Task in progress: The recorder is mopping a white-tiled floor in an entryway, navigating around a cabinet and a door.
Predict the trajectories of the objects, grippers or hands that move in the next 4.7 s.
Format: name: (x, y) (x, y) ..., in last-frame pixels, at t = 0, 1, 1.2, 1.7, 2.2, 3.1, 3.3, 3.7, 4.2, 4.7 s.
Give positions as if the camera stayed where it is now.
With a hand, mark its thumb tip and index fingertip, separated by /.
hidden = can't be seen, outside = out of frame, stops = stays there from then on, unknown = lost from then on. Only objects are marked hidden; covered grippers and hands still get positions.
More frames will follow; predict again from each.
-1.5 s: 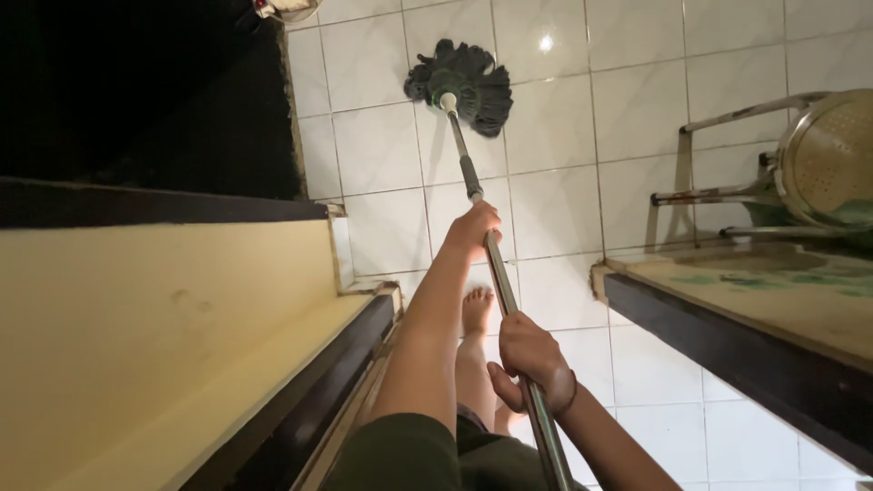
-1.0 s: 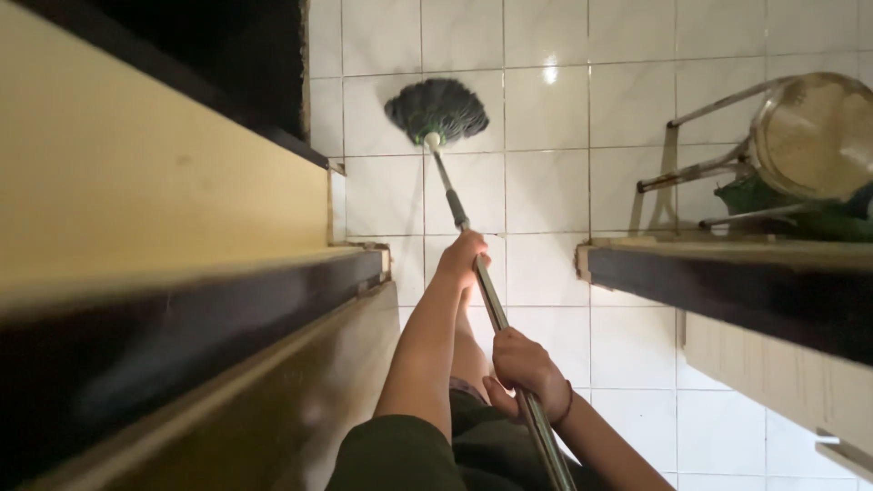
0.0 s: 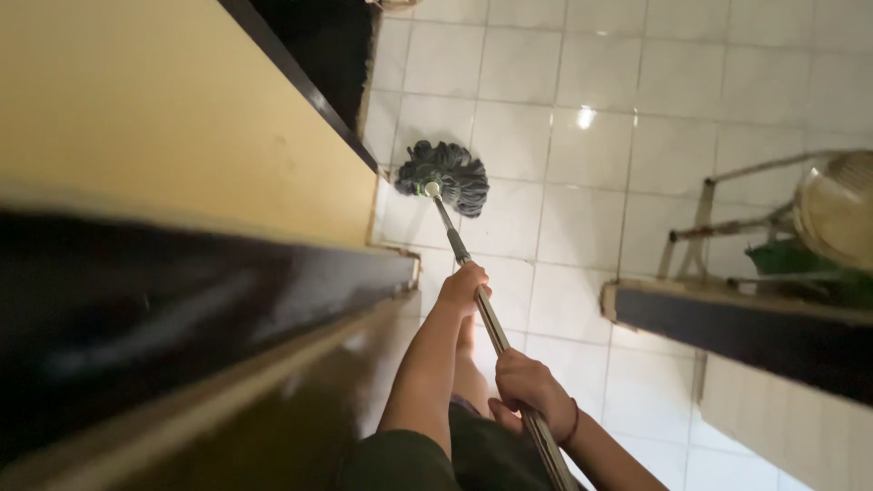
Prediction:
string mop with metal handle: (477, 291) (472, 308) (497, 383) (520, 487) (481, 401) (474, 397) (492, 460) outside (497, 489) (538, 374)
left hand: (487, 287)/(481, 290) (471, 283)/(468, 283) (495, 340)/(490, 341) (519, 437)/(515, 435) (486, 366)/(486, 371) (475, 371)/(472, 372) (494, 418)/(492, 421) outside (501, 441)/(499, 440) (540, 353)/(528, 353)
right hand: (495, 406)/(521, 405) (494, 428)/(523, 431) outside outside outside outside outside outside outside (497, 486)/(524, 475)

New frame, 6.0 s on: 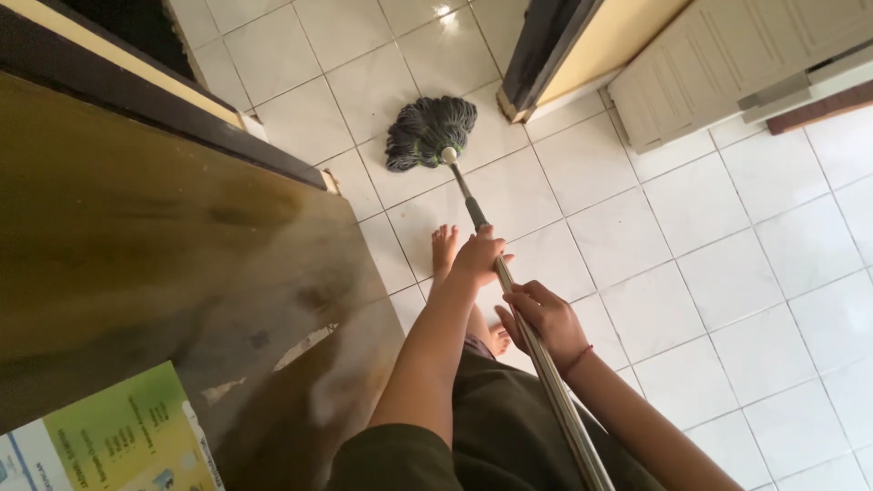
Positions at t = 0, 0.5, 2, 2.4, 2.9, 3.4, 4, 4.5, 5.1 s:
string mop with metal handle: (499, 266) (494, 160) (568, 237) (574, 308) (506, 235) (438, 181) (521, 300) (577, 395) (486, 335)
left hand: (513, 258)/(499, 255) (504, 167)/(494, 168) (562, 231)/(554, 233) (562, 294)/(563, 296) (500, 228)/(501, 230) (445, 175)/(441, 181) (515, 276)/(510, 286) (565, 353)/(558, 362) (489, 304)/(483, 309)
right hand: (503, 310)/(506, 297) (499, 164)/(499, 157) (602, 276)/(601, 267) (613, 357)/(613, 350) (525, 263)/(523, 254) (448, 203)/(443, 191) (555, 344)/(547, 334) (628, 468)/(621, 459) (505, 388)/(500, 382)

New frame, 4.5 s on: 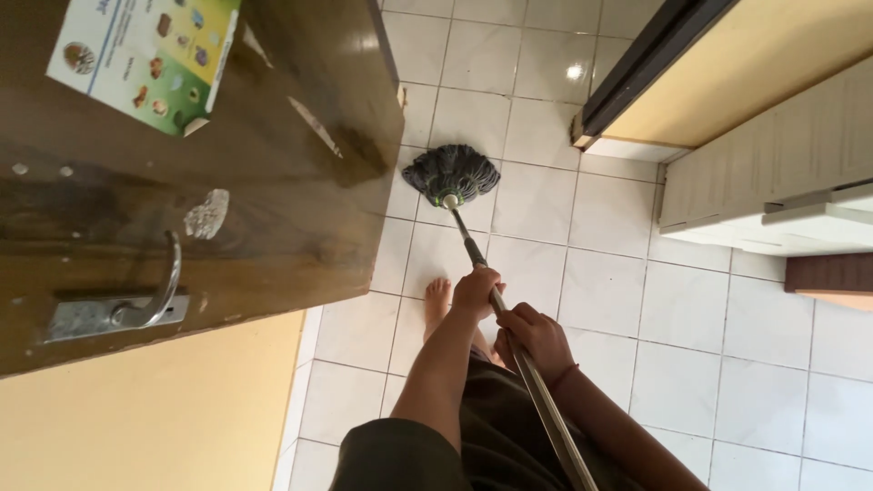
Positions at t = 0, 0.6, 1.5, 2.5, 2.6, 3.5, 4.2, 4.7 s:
string mop with metal handle: (494, 296) (453, 212) (469, 292) (547, 317) (564, 305) (571, 369) (582, 445) (593, 303)
left hand: (503, 285)/(493, 290) (468, 214)/(461, 217) (484, 290)/(475, 288) (549, 319)/(540, 314) (553, 305)/(550, 302) (570, 365)/(559, 361) (575, 419)/(567, 415) (580, 298)/(573, 295)
right hand: (500, 334)/(499, 322) (446, 221)/(445, 213) (458, 327)/(461, 312) (557, 339)/(554, 341) (582, 319)/(583, 316) (579, 431)/(585, 439) outside (610, 331)/(613, 335)

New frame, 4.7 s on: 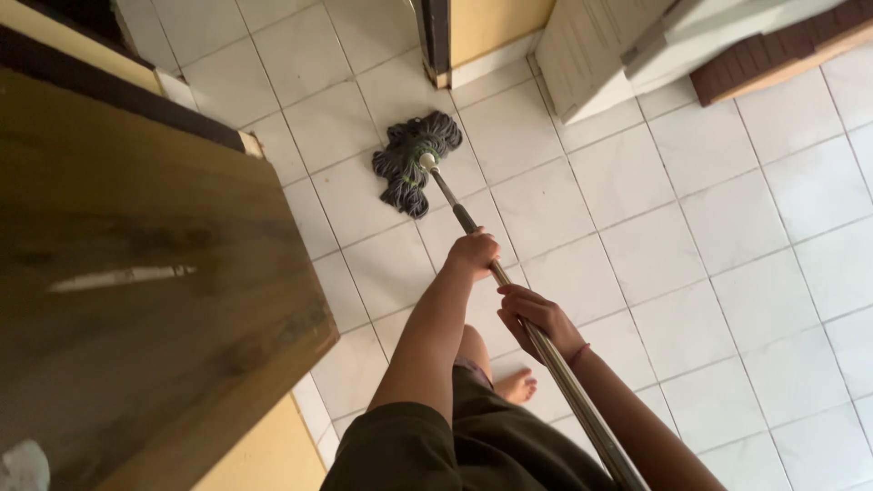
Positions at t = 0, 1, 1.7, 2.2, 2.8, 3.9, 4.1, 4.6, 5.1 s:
string mop with metal handle: (496, 271) (553, 346) (609, 376) (604, 232) (594, 203) (548, 445) (508, 407) (397, 304) (380, 315)
left hand: (497, 259)/(490, 259) (547, 322)/(540, 314) (598, 352)/(591, 340) (593, 231)/(582, 223) (584, 206)/(576, 201) (545, 398)/(536, 393) (510, 366)/(504, 361) (413, 278)/(411, 276) (399, 290)/(396, 291)
right hand: (502, 315)/(507, 316) (565, 425)/(571, 422) (635, 448)/(637, 450) (632, 263)/(632, 266) (617, 225)/(619, 231) outside outside (382, 357)/(383, 356) (365, 369)/(370, 369)

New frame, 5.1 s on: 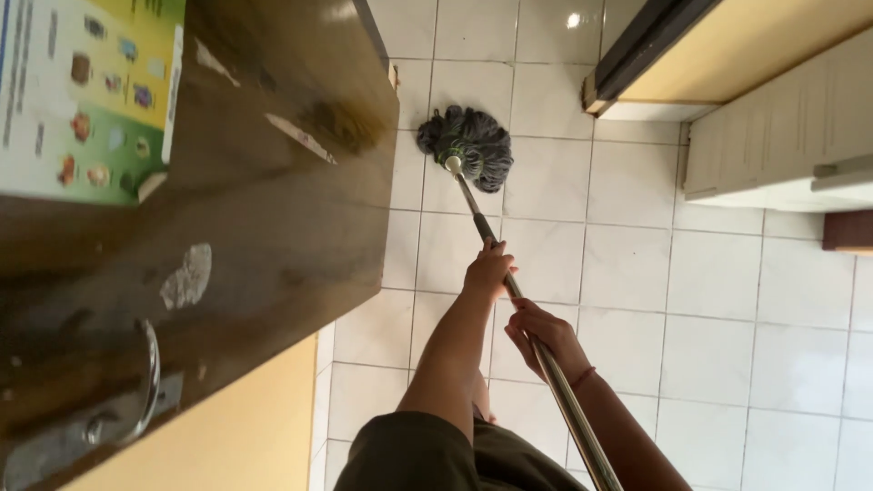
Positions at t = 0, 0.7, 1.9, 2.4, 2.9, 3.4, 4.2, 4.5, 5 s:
string mop with metal handle: (509, 284) (507, 416) (462, 325) (460, 376) outside outside (429, 438) stops
brown wooden door: (205, 205) (205, 205) (205, 205) (205, 205) (205, 205) (205, 205) (205, 205) (245, 122) (352, 138)
left hand: (515, 270)/(508, 270) (514, 429)/(505, 426) (455, 320)/(450, 320) (457, 381)/(450, 380) outside outside (284, 411)/(217, 398) (240, 432)/(176, 403) (302, 437)/(252, 401)
right hand: (507, 327)/(511, 329) outside (417, 399)/(424, 409) outside outside outside outside/(256, 482) (183, 483)/(112, 471) outside/(206, 490)

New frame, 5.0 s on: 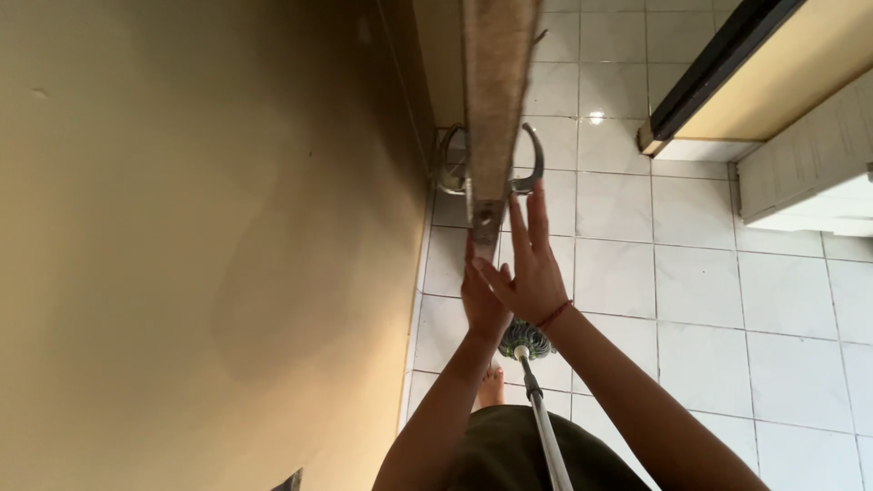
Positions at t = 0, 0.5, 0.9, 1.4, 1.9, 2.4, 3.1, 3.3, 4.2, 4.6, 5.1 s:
string mop with metal handle: (536, 400) (536, 400) (536, 400) (580, 389) (662, 290) (641, 213) (678, 150) (678, 141) outside (752, 10) (756, 3)
brown wooden door: (494, 116) (592, 93) (630, 76) (659, 38) (685, 22) outside outside outside outside outside outside
left hand: (507, 261)/(469, 234) (579, 279)/(575, 229) (637, 248)/(645, 202) (609, 398)/(626, 387) (708, 284)/(709, 276) (692, 203)/(682, 191) (737, 134)/(732, 120) (736, 120)/(732, 111) outside outside outside
right hand: (478, 260)/(514, 196) (590, 253)/(630, 216) (646, 232)/(692, 195) (707, 196)/(768, 149) (789, 123)/outside (852, 66)/outside (826, 17)/outside (826, 1)/outside outside outside outside

